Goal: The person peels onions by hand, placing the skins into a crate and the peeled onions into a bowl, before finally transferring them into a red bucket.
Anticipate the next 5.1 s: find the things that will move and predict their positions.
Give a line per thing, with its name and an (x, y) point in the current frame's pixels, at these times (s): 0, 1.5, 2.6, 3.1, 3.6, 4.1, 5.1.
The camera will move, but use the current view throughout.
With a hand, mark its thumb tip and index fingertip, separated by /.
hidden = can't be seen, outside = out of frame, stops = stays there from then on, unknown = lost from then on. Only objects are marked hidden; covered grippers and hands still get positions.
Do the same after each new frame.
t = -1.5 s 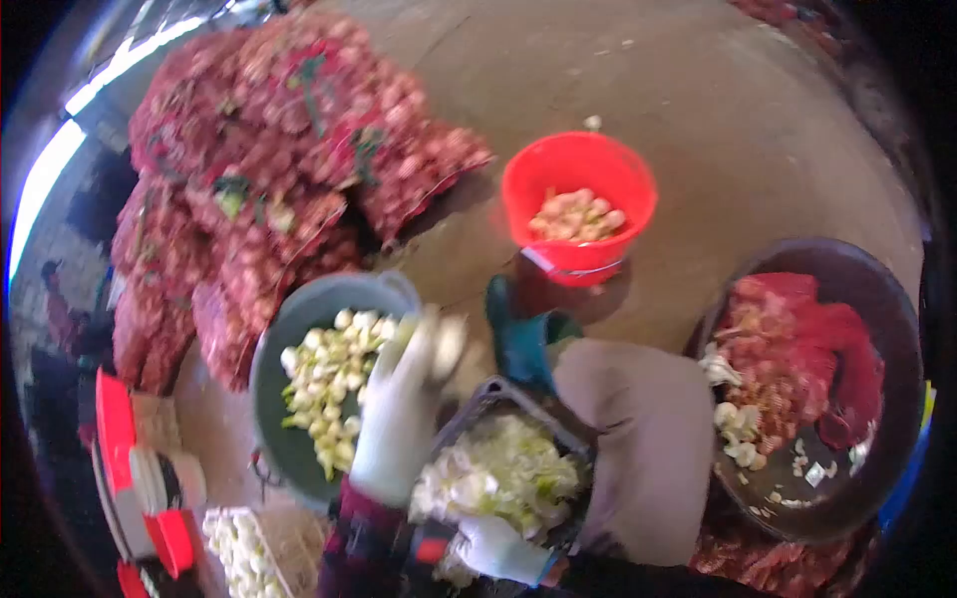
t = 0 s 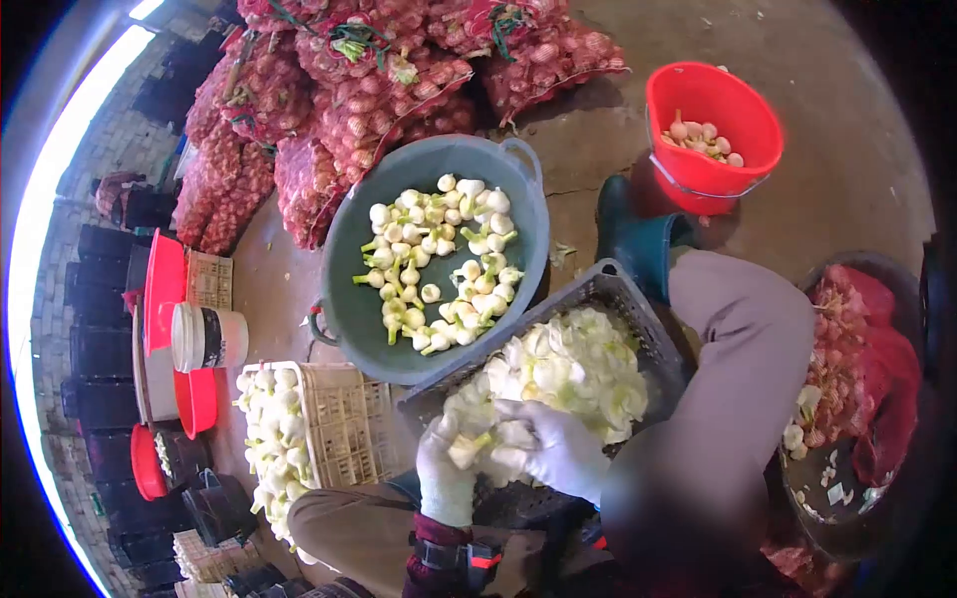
white onion bulb with green stem: (467, 448) (605, 155) hidden hidden hidden hidden hidden
left hand: (446, 412)/(456, 429) (580, 143)/(589, 137) (452, 253)/(456, 241) (481, 404)/(489, 415) (446, 427)/(476, 414) (478, 439)/(485, 406) (258, 467)/(250, 457)
right hand: (502, 437)/(502, 417) (524, 410)/(526, 406) (513, 402)/(520, 401) (550, 413)/(548, 406) (504, 448)/(508, 436) (508, 409)/(505, 421) (527, 431)/(533, 422)

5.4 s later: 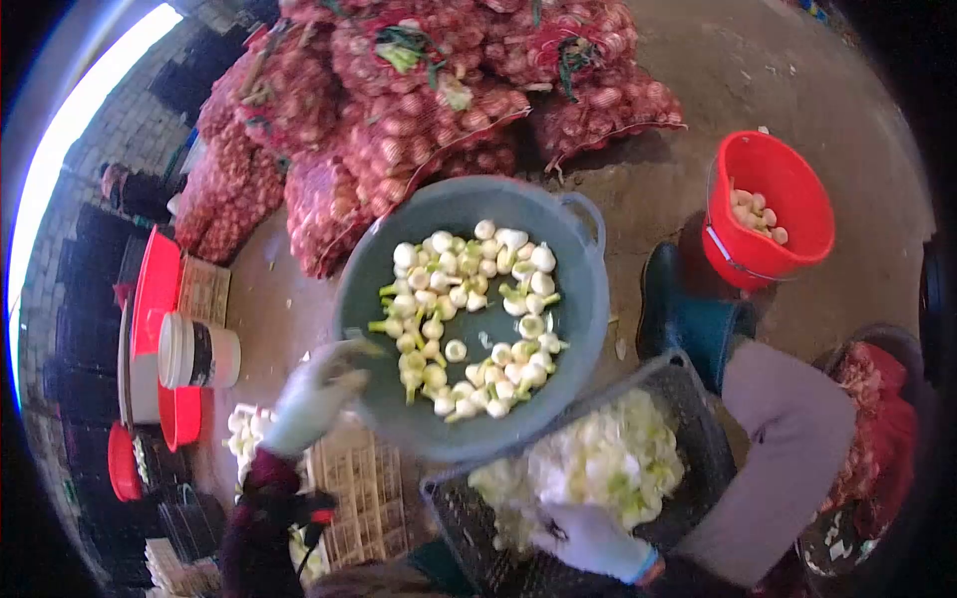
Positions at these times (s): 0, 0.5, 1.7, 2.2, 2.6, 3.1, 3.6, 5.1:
white onion bulb with short stem: hidden hidden (546, 543) (537, 557) (600, 476) hidden hidden hidden
left hand: (356, 383)/(359, 352) (475, 315)/(479, 300) (492, 539)/(530, 513) (518, 570)/(529, 528) (589, 463)/(602, 452) (517, 311)/(511, 299) (450, 300)/(441, 287) (487, 528)/(529, 512)
right hand: (535, 537)/(536, 517) (583, 481)/(586, 478) (565, 549)/(573, 535) (605, 509)/(602, 496) (628, 479)/(618, 475) (620, 484)/(618, 474) (594, 469)/(591, 463) (553, 541)/(557, 527)

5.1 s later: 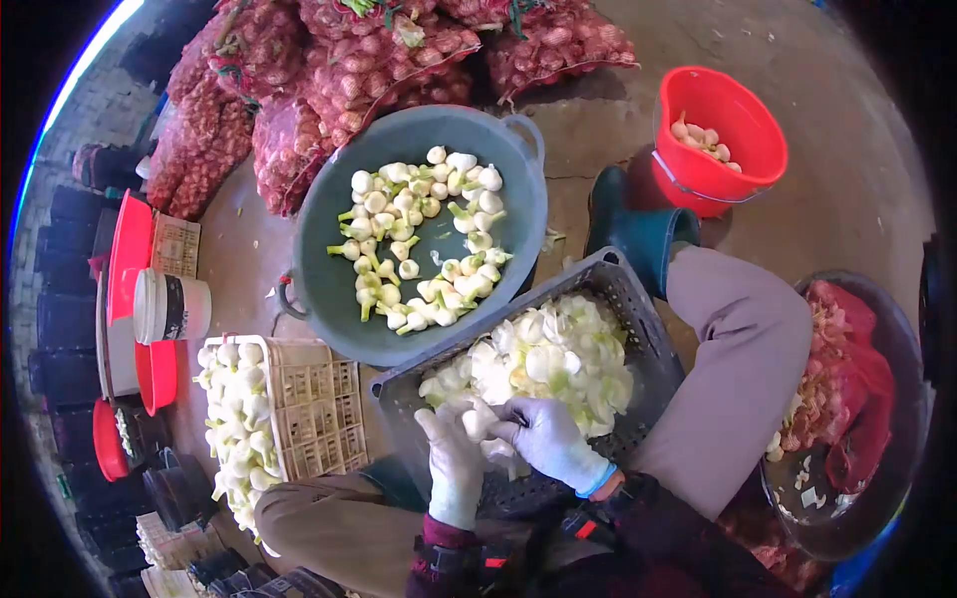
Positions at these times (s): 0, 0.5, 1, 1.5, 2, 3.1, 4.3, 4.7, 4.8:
white onion bulb with long stem: hidden hidden hidden hidden hidden (495, 414) (521, 395) (604, 148) (642, 73)
left hand: (420, 408)/(466, 399) (467, 416)/(476, 399) (478, 406)/(481, 378) (397, 182)/(400, 176) (413, 217)/(403, 202) (464, 408)/(484, 391) (489, 390)/(509, 392) (405, 272)/(424, 278) (431, 247)/(429, 245)
right hand: (491, 430)/(496, 417) (504, 404)/(503, 413) (546, 386)/(542, 382) (506, 446)/(513, 441) (514, 376)/(519, 363) (505, 430)/(513, 408) (511, 397)/(514, 388) (670, 268)/(638, 254) (600, 318)/(585, 318)

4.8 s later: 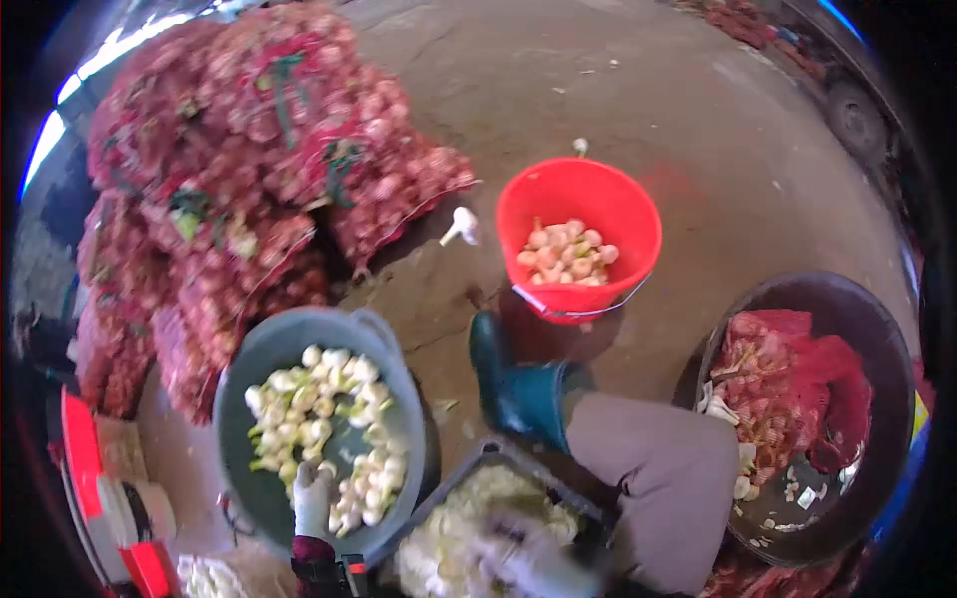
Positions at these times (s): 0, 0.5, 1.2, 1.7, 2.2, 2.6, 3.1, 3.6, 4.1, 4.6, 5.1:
white onion bulb with long stem: (464, 223) (513, 174) stops
cream onion bulb with green stem: hidden hidden outside outside outside outside outside outside outside outside (415, 588)
left hand: (328, 470)/(326, 465) (344, 474)/(350, 466) outside outside outside outside outside outside/(399, 596) outside outside/(401, 591) outside/(377, 589)
right hand: (482, 533)/(474, 527) (447, 549)/(441, 542) outside outside outside outside outside outside outside outside outside

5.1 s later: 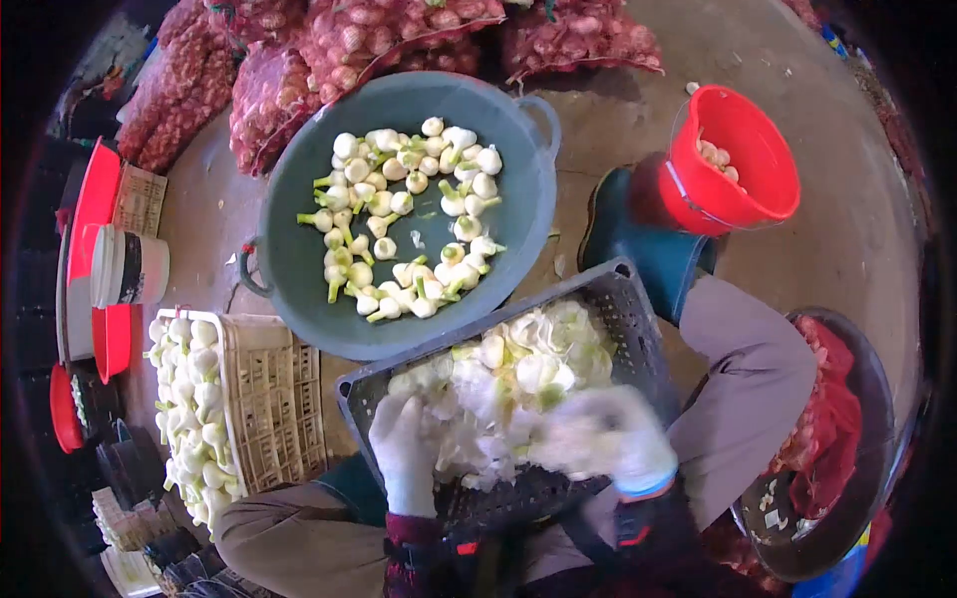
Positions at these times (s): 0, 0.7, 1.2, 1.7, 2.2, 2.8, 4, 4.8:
cream onion bulb with green stem: (472, 398) (467, 371) (471, 493) (438, 462) (462, 441) (460, 455) (448, 456) (458, 444)
left hand: (415, 399)/(417, 388) (480, 386)/(460, 352) (466, 467)/(469, 451) (393, 437)/(425, 441) (443, 444)/(451, 410) (443, 461)/(448, 423) (404, 458)/(444, 425) (391, 447)/(447, 412)
right hand: (568, 443)/(543, 432) (587, 386)/(585, 367) (514, 463)/(490, 451) (452, 501)/(463, 480) (483, 460)/(485, 443) (490, 426)/(492, 411) (543, 408)/(550, 379) (469, 447)/(474, 422)

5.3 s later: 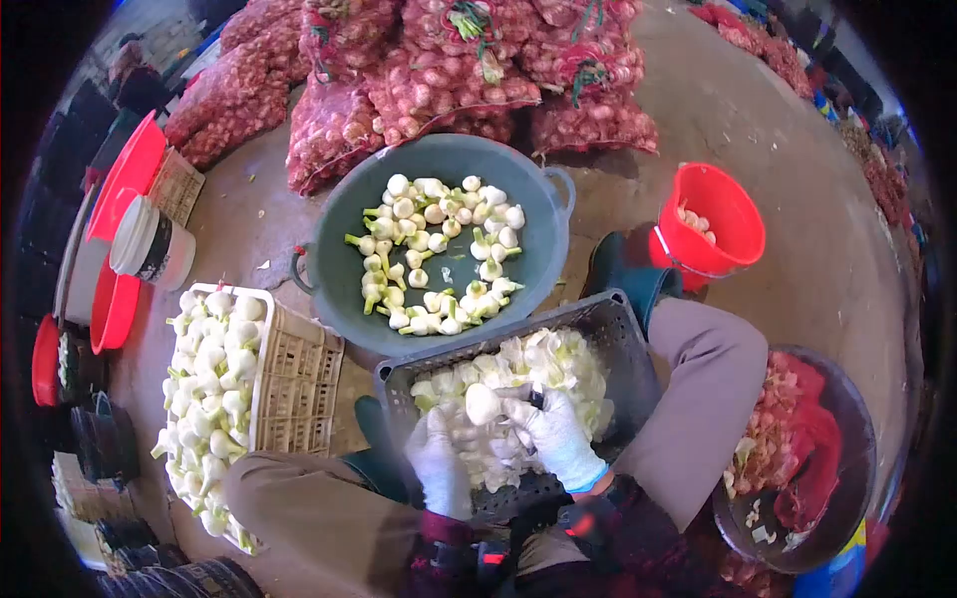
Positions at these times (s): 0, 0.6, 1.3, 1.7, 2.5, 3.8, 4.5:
cream onion bulb with green stem: (483, 404) (221, 502) hidden hidden hidden hidden hidden
round white onion bulb: (417, 278) (417, 278) (417, 278) (422, 277) (483, 413) (469, 434) (478, 421)
left hand: (440, 410)/(454, 405) (237, 497)/(197, 475) (123, 433)/(125, 408) (438, 268)/(435, 257) (536, 420)/(519, 370) (479, 391)/(481, 394) (506, 406)/(494, 394)
right hand: (506, 401)/(500, 399) (557, 374)/(553, 380) (494, 407)/(497, 410) (535, 382)/(527, 377) (544, 387)/(533, 374) (551, 381)/(543, 378) (517, 403)/(520, 391)

